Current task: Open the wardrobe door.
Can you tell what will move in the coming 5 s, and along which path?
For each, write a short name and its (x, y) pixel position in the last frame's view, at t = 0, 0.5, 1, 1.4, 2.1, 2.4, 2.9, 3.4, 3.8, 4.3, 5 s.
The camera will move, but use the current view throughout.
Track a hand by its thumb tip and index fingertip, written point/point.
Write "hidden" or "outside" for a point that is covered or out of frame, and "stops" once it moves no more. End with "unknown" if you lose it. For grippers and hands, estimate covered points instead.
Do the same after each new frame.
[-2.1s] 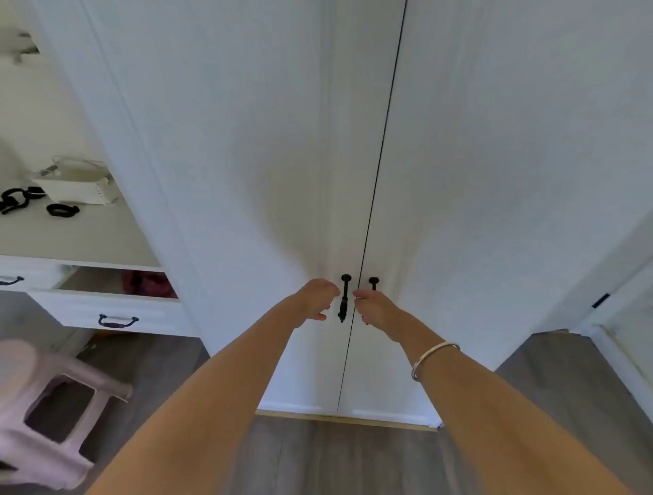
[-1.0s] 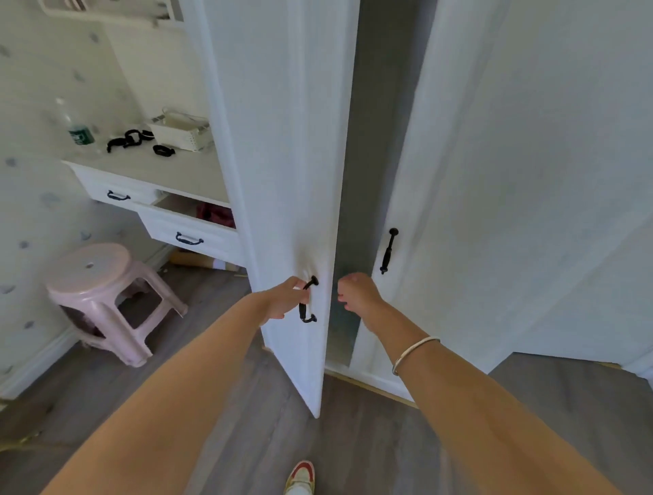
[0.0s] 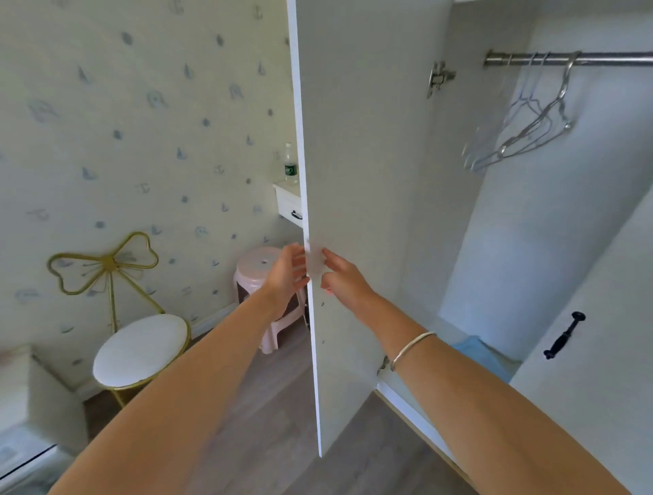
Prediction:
white wardrobe door with black handle: (359, 214) (340, 195) (342, 198) (342, 198) (342, 198) (342, 198) (342, 198) (342, 198) hidden hidden hidden
white wardrobe door with black handle: (602, 357) (602, 357) (602, 357) (602, 357) (602, 357) outside outside outside outside outside outside
left hand: (299, 250)/(319, 253) (283, 228)/(291, 232) (298, 260)/(300, 270) (442, 275)/(444, 283) (579, 261)/(581, 271) (590, 264)/(601, 278) (604, 314)/(604, 334) outside outside unknown
right hand: (324, 282)/(320, 249) (288, 261)/(292, 228) (303, 257)/(303, 242) (475, 293)/(469, 293) (590, 320)/(586, 314) (582, 325)/(574, 320) (561, 364)/(604, 381) outside outside unknown

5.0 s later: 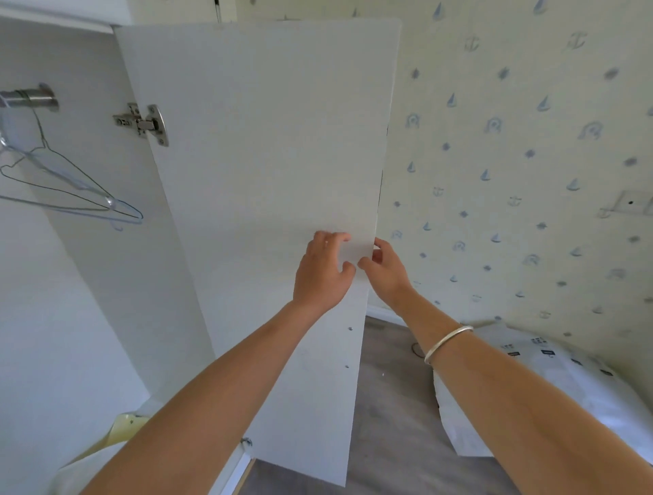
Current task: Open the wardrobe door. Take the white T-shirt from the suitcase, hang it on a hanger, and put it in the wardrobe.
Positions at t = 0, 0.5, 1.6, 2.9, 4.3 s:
white wardrobe door with black handle: (276, 240) (226, 300) stops
left hand: (346, 261)/(348, 238) (541, 377)/(539, 387) unknown
right hand: (363, 262)/(368, 240) (609, 448)/(601, 457) unknown

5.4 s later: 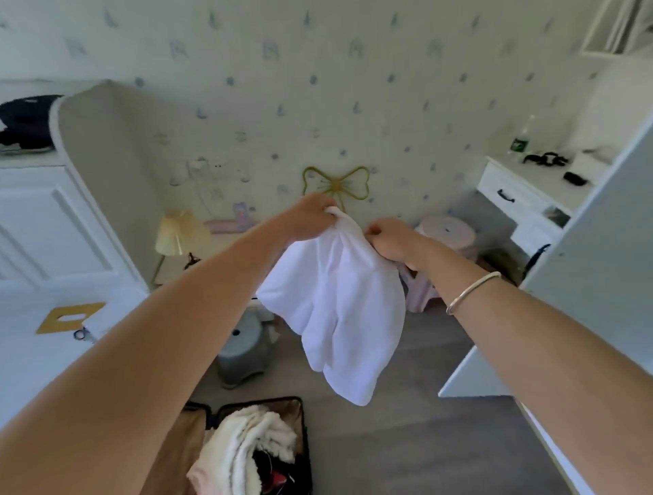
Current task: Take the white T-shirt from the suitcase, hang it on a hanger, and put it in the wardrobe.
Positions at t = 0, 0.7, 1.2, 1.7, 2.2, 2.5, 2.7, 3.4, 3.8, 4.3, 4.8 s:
white T-shirt: (342, 301) outside outside outside outside outside outside outside outside outside outside
left hand: (326, 217)/(332, 224) outside outside outside outside outside outside outside outside outside outside
right hand: (362, 234)/(370, 246) outside outside outside outside outside outside outside outside outside outside

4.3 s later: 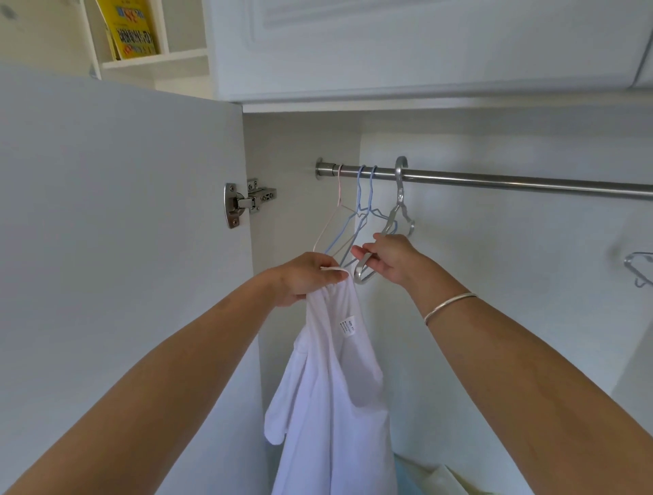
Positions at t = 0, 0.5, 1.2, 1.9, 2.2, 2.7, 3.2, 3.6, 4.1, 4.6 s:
white T-shirt: (332, 398) (378, 405) (433, 452) (371, 427) (380, 417) (443, 435) (434, 439) (417, 437) (442, 431) (442, 438)
silver metal hanger: (390, 233) (469, 269) (509, 348) (562, 381) (508, 367) (517, 373) (476, 361) (426, 324) (461, 317) (416, 314)
left hand: (346, 273)/(342, 282) (408, 256)/(396, 265) (483, 291)/(474, 297) (398, 300)/(381, 301) (459, 312)/(444, 305) (448, 281)/(429, 290) (519, 296)/(500, 317) (446, 287)/(441, 298) (479, 269)/(476, 285) (441, 281)/(420, 291)
right hand: (367, 249)/(370, 239) (484, 270)/(497, 298) (513, 285)/(511, 314) (565, 330)/(593, 354) (508, 306)/(518, 343) (547, 306)/(554, 335) (526, 275)/(500, 306) (605, 358)/(601, 362) (491, 382)/(488, 390) (531, 364)/(540, 371)

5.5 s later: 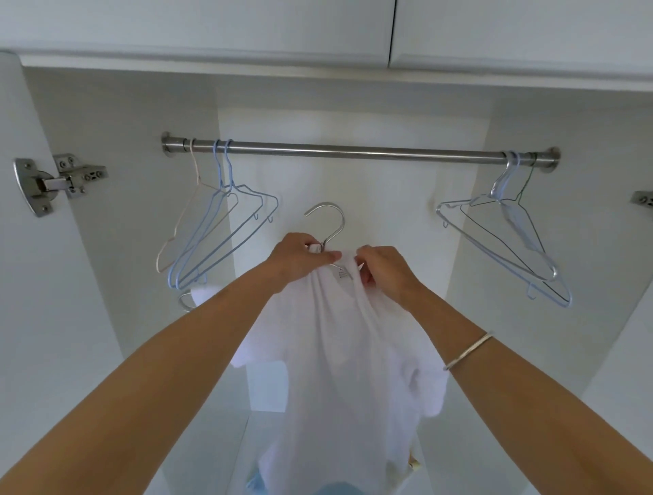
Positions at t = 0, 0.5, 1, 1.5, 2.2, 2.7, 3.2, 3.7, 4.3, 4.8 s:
white T-shirt: (342, 373) (356, 372) (362, 372) (338, 368) (346, 369) (374, 366) (402, 338) (458, 316) (481, 320) (502, 330)
silver metal hanger: (324, 281) (330, 276) (380, 249) (343, 252) (344, 251) (370, 251) (409, 231) (455, 187) (478, 210) (501, 217)
left hand: (341, 255)/(324, 258) (335, 257)/(332, 240) (279, 273)/(272, 277) (302, 250)/(298, 262) (299, 246)/(313, 244) (359, 239)/(350, 258) (387, 210)/(378, 229) (499, 202)/(506, 206) (498, 231)/(509, 224) (504, 236)/(499, 233)
right hand: (358, 252)/(352, 273) (358, 265)/(370, 278) (413, 237)/(409, 242) (378, 246)/(387, 256) (429, 270)/(460, 283) (449, 261)/(475, 263) (482, 252)/(520, 276) (493, 197)/(512, 232) (511, 225)/(510, 246) (534, 229)/(538, 226)

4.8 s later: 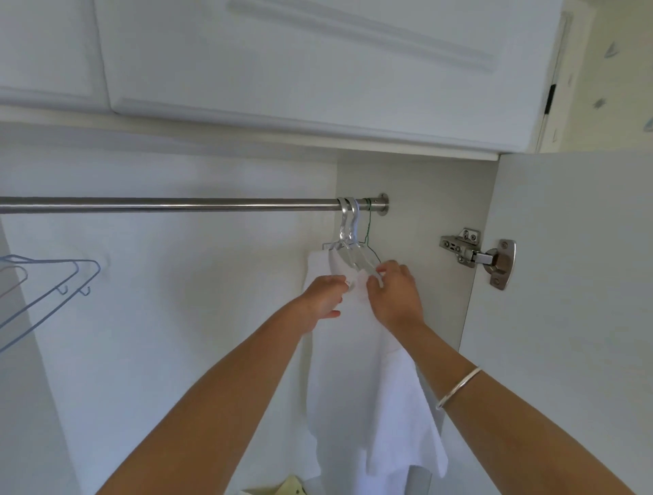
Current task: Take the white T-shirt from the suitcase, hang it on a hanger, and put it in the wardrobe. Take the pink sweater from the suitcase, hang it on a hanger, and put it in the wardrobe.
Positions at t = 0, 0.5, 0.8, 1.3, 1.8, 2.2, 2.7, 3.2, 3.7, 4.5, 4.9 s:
white T-shirt: (362, 388) (341, 370) hidden hidden hidden hidden hidden hidden hidden hidden hidden
silver metal hanger: (345, 265) (333, 276) hidden hidden hidden hidden hidden hidden hidden hidden hidden
left hand: (350, 285)/(348, 280) (166, 406)/(170, 408) outside unknown
right hand: (374, 276)/(379, 270) (197, 416)/(201, 418) outside unknown

